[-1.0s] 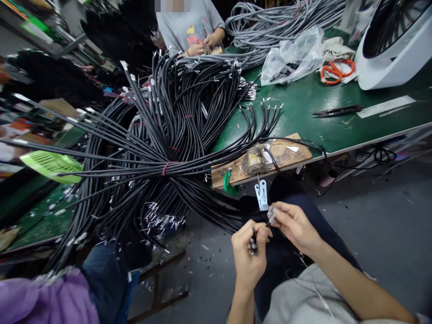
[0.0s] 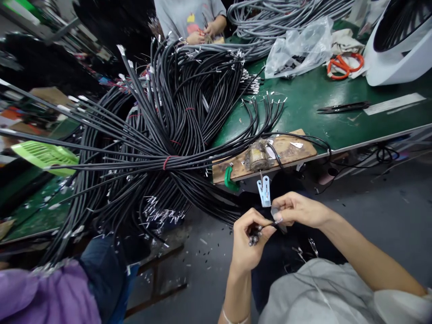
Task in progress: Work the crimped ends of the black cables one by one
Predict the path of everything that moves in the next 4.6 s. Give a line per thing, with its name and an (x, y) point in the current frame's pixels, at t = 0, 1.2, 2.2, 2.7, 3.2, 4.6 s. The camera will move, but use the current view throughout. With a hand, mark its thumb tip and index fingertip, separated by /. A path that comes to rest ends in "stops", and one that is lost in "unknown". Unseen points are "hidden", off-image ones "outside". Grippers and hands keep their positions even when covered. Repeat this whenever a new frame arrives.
right hand: (273, 217)/(280, 220) (292, 204)/(291, 205) (269, 219)/(271, 222) (275, 206)/(273, 215) (272, 211)/(270, 214) (277, 214)/(272, 204)

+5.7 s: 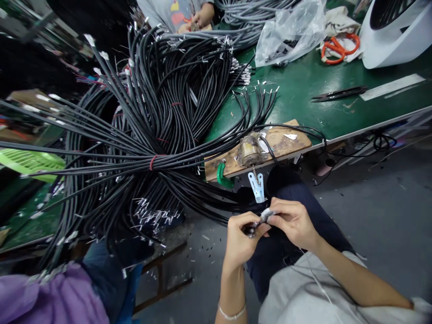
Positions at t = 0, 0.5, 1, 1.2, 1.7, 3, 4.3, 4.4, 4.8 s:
bunch of black cables: (250, 229) (256, 233) (250, 233) (246, 233) (250, 227) (246, 229) (244, 218) (244, 219) (242, 230)
left hand: (273, 223)/(268, 231) (265, 224)/(267, 230) (261, 217)/(266, 225) (258, 216)/(265, 235) (267, 217)/(263, 230) (261, 218)/(261, 226) (261, 207)/(261, 214) (260, 209)/(262, 214) (258, 221)/(263, 226)
right hand: (265, 216)/(265, 222) (264, 213)/(266, 212) (265, 209)/(263, 211) (272, 203)/(264, 206) (268, 210)/(265, 215) (270, 209)/(269, 214) (259, 170)/(250, 191) (263, 169)/(254, 192) (267, 221)/(264, 208)

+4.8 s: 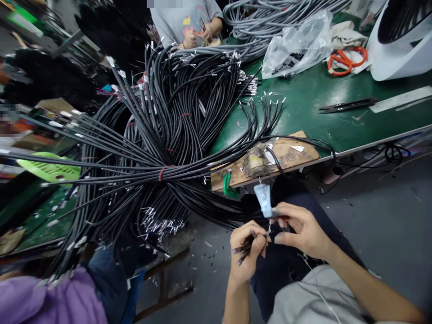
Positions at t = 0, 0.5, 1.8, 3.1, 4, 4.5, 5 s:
bunch of black cables: (247, 245) (248, 261) (261, 245) (262, 251) (260, 250) (250, 254) (249, 246)
left hand: (264, 236)/(269, 241) (263, 244)/(267, 248) (277, 237)/(283, 238) (282, 242)/(270, 254) (271, 236)/(274, 238) (271, 250)/(273, 250) (268, 237)/(266, 237)
right hand: (274, 237)/(270, 222) (271, 196)/(271, 212) (276, 240)/(273, 229) (274, 224)/(275, 232) (276, 221)/(270, 220) (274, 242)/(278, 256) (266, 189)/(258, 205)

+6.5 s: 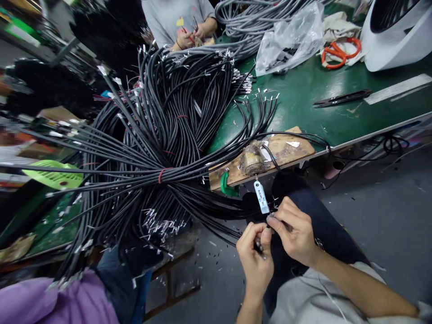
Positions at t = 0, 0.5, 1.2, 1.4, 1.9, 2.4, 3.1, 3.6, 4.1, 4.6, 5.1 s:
bunch of black cables: (259, 245) (253, 248) (257, 240) (256, 242) (249, 246) (255, 254) (256, 238) (256, 252) (259, 244) (259, 247) (265, 250)
left hand: (266, 227)/(271, 235) (271, 231)/(269, 245) (270, 225)/(267, 237) (268, 227)/(268, 236) (268, 234)/(274, 247) (271, 244)/(273, 232) (264, 221)/(263, 224) (266, 233)/(252, 222) (273, 239)/(272, 241) (265, 232)/(271, 236) (278, 234)/(280, 239)
right hand: (271, 216)/(273, 231) (269, 218)/(270, 223) (270, 212)/(272, 218) (273, 216)/(273, 223) (270, 237)/(275, 247) (268, 210)/(278, 219) (261, 183)/(253, 198) (280, 187)/(273, 193) (265, 231)/(268, 231) (269, 222)/(268, 233) (269, 215)/(267, 211)

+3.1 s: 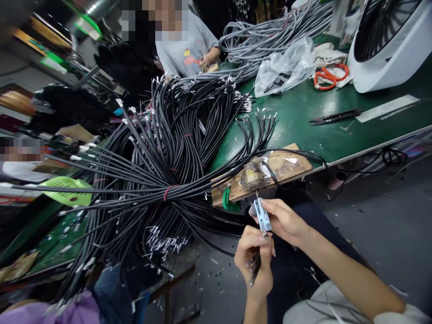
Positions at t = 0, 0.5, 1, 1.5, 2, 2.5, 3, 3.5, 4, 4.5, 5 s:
bunch of black cables: (257, 258) (257, 273) (261, 265) (260, 268) (267, 271) (262, 262) (265, 256) (257, 253) (259, 259) (261, 258) (260, 269)
left hand: (265, 240)/(263, 243) (267, 253)/(252, 240) (274, 258)/(274, 261) (266, 250)/(273, 255) (279, 253)/(283, 258) (274, 247)/(277, 252) (267, 243)/(271, 248) (264, 237)/(272, 247) (269, 248)/(275, 256) (270, 243)/(273, 261) (272, 255)/(279, 245)
right hand: (261, 201)/(253, 215) (280, 203)/(274, 209) (265, 250)/(269, 251) (270, 240)/(269, 252) (270, 233)/(268, 229) (274, 240)/(272, 247) (277, 233)/(278, 232) (273, 235)/(273, 226) (272, 242)/(268, 240) (271, 235)/(275, 241) (268, 244)/(277, 248)

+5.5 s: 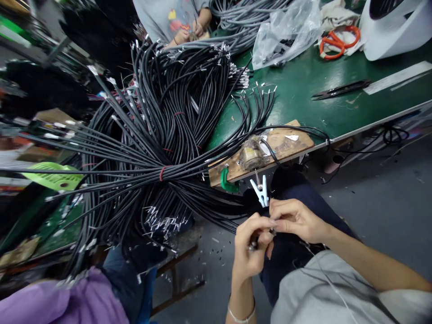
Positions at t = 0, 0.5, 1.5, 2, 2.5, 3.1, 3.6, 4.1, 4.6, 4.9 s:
bunch of black cables: (254, 239) (252, 240) (247, 229) (257, 239) (256, 237) (256, 233) (247, 227) (248, 235) (249, 238) (254, 230)
left hand: (267, 233)/(273, 225) (260, 225)/(268, 228) (262, 223)/(260, 221) (267, 224)/(270, 230) (262, 225)/(264, 248) (270, 228)/(271, 233) (262, 222)/(260, 227) (255, 223)/(262, 236) (258, 224)/(264, 245) (269, 227)/(268, 232)
right hand: (268, 226)/(273, 236) (259, 175)/(253, 194) (281, 205)/(281, 206) (265, 214)/(271, 227) (266, 222)/(263, 220) (271, 223)/(273, 222) (254, 180)/(266, 193) (265, 219)/(264, 209) (265, 231)/(268, 242) (266, 214)/(275, 223)

